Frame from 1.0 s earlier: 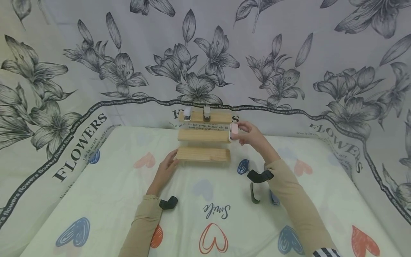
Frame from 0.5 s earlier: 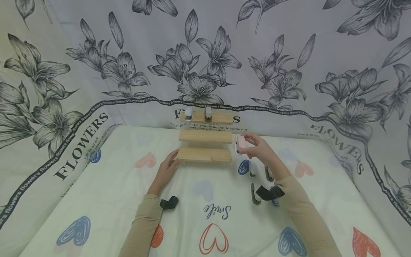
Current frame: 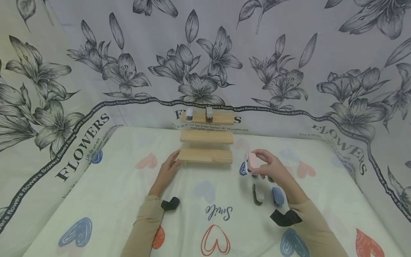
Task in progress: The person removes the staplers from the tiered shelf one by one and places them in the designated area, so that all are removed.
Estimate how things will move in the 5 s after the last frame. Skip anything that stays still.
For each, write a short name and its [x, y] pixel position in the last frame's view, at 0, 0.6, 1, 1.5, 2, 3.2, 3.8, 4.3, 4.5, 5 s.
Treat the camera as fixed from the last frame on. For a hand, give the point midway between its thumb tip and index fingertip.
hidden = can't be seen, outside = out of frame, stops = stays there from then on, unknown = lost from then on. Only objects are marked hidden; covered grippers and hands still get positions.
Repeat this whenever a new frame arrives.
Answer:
pink stapler: [252, 162] [261, 191] [265, 205] [263, 220] [263, 223] stops
right hand: [247, 162] [258, 192] [261, 206] [260, 221] [259, 224] [260, 223] [261, 198] [243, 162] [236, 147] [227, 121]

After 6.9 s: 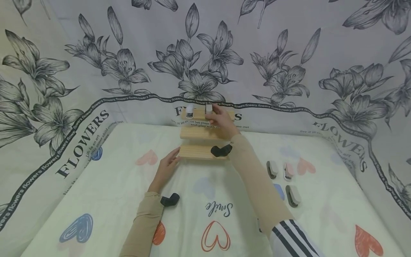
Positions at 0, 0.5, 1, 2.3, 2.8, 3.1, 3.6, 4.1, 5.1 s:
gray stapler: [209, 110] [208, 112] [210, 116] [228, 140] [238, 155] [246, 165] [256, 184] [265, 196] [285, 221]
right hand: [205, 109] [203, 113] [206, 116] [224, 138] [237, 152] [243, 164] [255, 182] [264, 196] [282, 222]

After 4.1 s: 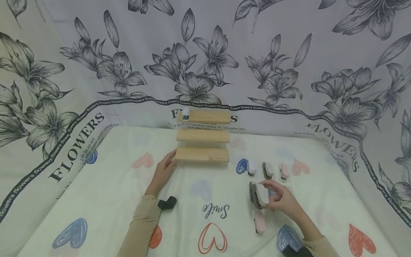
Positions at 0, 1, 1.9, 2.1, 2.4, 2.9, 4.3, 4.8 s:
gray stapler: [261, 196] [281, 221] [282, 223] [282, 224] [282, 224] stops
right hand: [260, 196] [278, 222] [280, 224] [281, 225] [280, 227] [282, 225] [218, 126] [198, 112]

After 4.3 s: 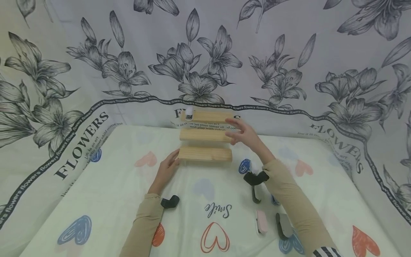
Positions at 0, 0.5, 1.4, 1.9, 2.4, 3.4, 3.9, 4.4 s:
white stapler: [189, 113] [189, 113] [189, 113] [189, 113] [192, 117] [212, 144] [229, 158] [239, 167]
right hand: [222, 126] [201, 112] [185, 112] [183, 111] [187, 113] [208, 141] [225, 155] [236, 165]

